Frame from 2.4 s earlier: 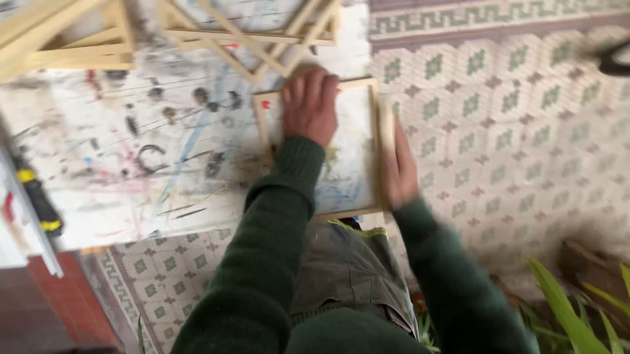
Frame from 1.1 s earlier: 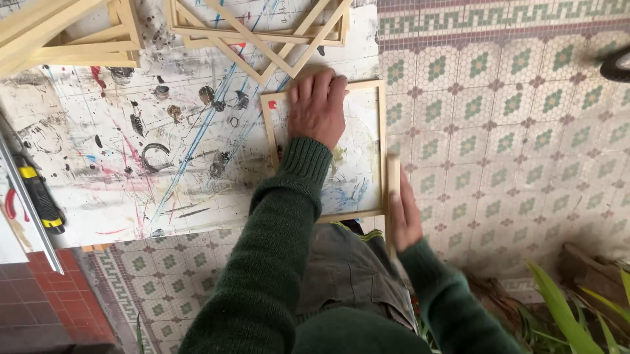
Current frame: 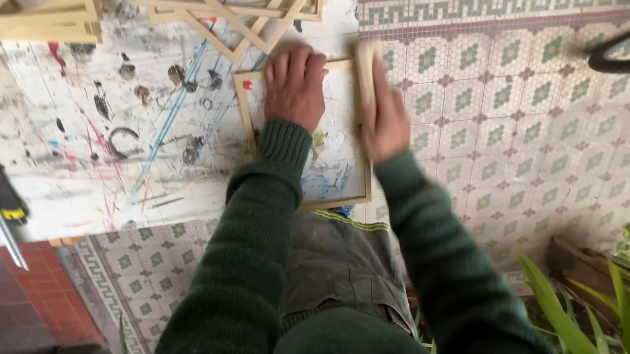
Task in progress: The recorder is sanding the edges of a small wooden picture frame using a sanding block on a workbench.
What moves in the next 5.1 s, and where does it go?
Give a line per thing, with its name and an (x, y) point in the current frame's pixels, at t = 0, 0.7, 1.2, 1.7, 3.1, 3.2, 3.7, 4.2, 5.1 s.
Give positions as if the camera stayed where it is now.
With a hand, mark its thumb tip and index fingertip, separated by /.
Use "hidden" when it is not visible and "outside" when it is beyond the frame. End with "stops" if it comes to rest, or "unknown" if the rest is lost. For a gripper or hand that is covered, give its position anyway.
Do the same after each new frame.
long wooden sanding block: (368, 93) (382, 185) (381, 208) (379, 199) (376, 181) (368, 107) (367, 90) (363, 85) (362, 84)
left hand: (322, 70)/(319, 61) (324, 65)/(319, 57) (323, 67)/(318, 59) (321, 64)/(315, 55) (315, 69)/(314, 61) (312, 74)/(312, 64) (315, 71)/(311, 60) (313, 69)/(310, 59) (289, 72)/(281, 66)
right hand: (371, 97)/(384, 60) (376, 191)/(382, 165) (374, 214)/(374, 192) (374, 205)/(374, 182) (369, 189)/(371, 164) (360, 119)/(364, 90) (361, 105)/(366, 72) (356, 107)/(361, 73) (348, 91)/(364, 57)

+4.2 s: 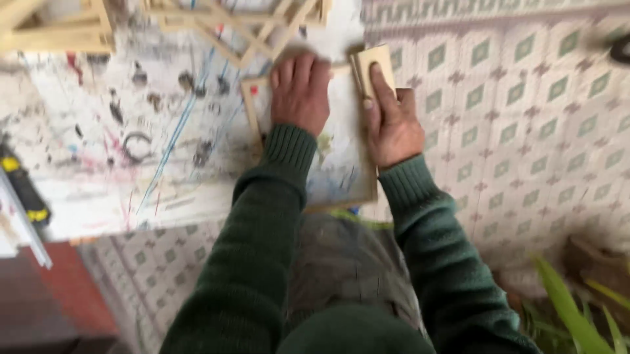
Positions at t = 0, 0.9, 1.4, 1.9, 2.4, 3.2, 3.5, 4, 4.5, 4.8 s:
long wooden sanding block: (378, 90) (377, 89) (360, 83) (371, 97) (360, 58) (353, 82) (361, 66) (366, 96) (374, 70) (383, 91)
left hand: (328, 75)/(325, 66) (304, 79)/(297, 73) (307, 84)/(304, 71) (303, 81)/(302, 70) (309, 79)/(302, 67) (309, 79)/(303, 68) (306, 78)/(300, 66) stops
right hand: (371, 112)/(376, 79) (363, 96)/(378, 64) (353, 87)/(367, 60) (354, 104)/(362, 79) (353, 80)/(360, 46) (344, 82)/(353, 53) (352, 77)/(361, 46) (353, 106)/(359, 74) (361, 83)/(374, 55) (367, 97)/(372, 62)

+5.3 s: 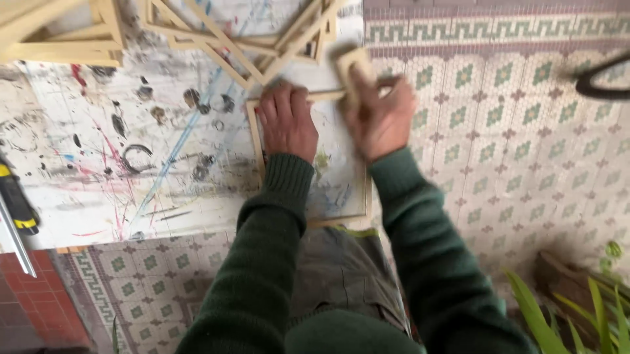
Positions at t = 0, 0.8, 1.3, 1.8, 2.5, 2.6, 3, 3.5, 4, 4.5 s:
long wooden sanding block: (358, 88) (351, 94) (380, 180) (375, 141) (373, 116) (374, 141) (375, 128) (373, 129) (374, 134) (383, 175)
left hand: (308, 103)/(303, 93) (309, 103)/(304, 92) (306, 100)/(301, 87) (309, 100)/(302, 87) (306, 96)/(307, 87) (306, 94)/(304, 86) (305, 94)/(305, 85) (308, 92)/(306, 83) (303, 94)/(306, 84) (312, 94)/(309, 80)
right hand: (349, 97)/(364, 69) (342, 97)/(353, 71) (375, 181)/(382, 164) (376, 145)/(382, 124) (368, 116)/(377, 89) (367, 148)/(377, 122) (369, 131)/(376, 104) (377, 123)/(382, 95) (381, 121)/(383, 97) (395, 160)/(397, 138)

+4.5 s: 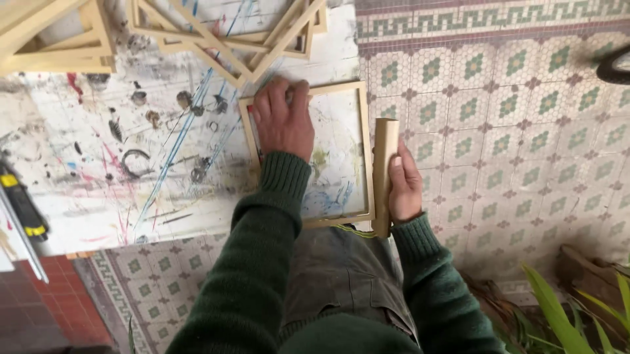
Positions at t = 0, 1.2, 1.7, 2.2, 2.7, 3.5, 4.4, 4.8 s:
small rectangular wooden picture frame: (311, 155) (311, 153) (316, 158) (297, 170) (316, 157) (312, 171) (309, 181) (303, 168)
long wooden sanding block: (385, 177) (381, 208) (381, 229) (391, 205) (389, 205) (386, 213) (383, 216) (379, 224)
left hand: (307, 98)/(303, 84) (309, 96)/(304, 84) (303, 98)/(304, 92) (242, 183)/(228, 185) (250, 232)/(245, 230) (164, 225)/(170, 212) (317, 258)/(303, 229) (327, 232)/(315, 165)
right hand: (396, 161)/(398, 139) (369, 201)/(385, 171) (380, 212)/(387, 195) (378, 188)/(392, 160) (381, 187)/(396, 168) (372, 202)/(394, 177) (369, 199)/(391, 176) (370, 211)/(385, 180)

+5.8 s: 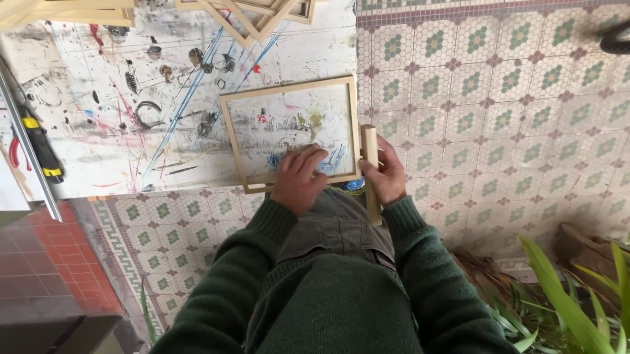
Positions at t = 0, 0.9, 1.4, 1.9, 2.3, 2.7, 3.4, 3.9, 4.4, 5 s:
long wooden sanding block: (371, 174) (372, 176) (371, 188) (371, 168) (370, 166) (367, 180) (370, 80) (367, 76) (362, 110) (371, 174)
left hand: (320, 181)/(317, 181) (324, 182)/(318, 181) (328, 190)/(314, 118) (321, 189)/(315, 117) (319, 185)/(314, 115) (316, 180)/(311, 112) (318, 190)/(310, 121) stops
right hand: (362, 165)/(372, 136) (361, 165)/(373, 138) (375, 173)/(377, 152) (373, 153)/(378, 129) (373, 151)/(378, 124) (370, 172)/(375, 148) (372, 84)/(377, 58) (369, 78)/(378, 48) (364, 113)/(373, 85) (369, 177)/(368, 154)

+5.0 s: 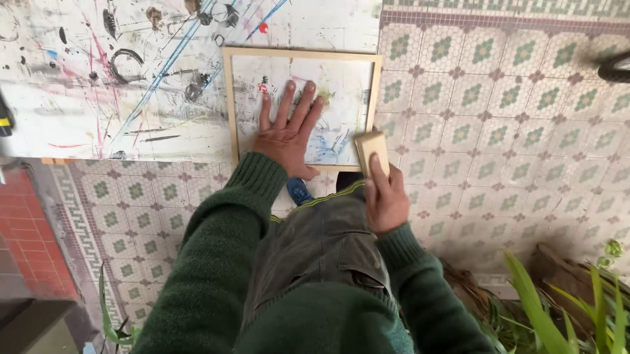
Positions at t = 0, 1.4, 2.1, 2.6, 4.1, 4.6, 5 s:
long wooden sanding block: (375, 169) (381, 180) (383, 83) (383, 92) (372, 188) (374, 188) (370, 177)
right hand: (372, 172)/(375, 146) (373, 187)/(375, 164) (375, 102)/(380, 70) (376, 114)/(385, 88) (371, 184)/(373, 161) (367, 195)/(370, 170) (365, 175)/(371, 151)

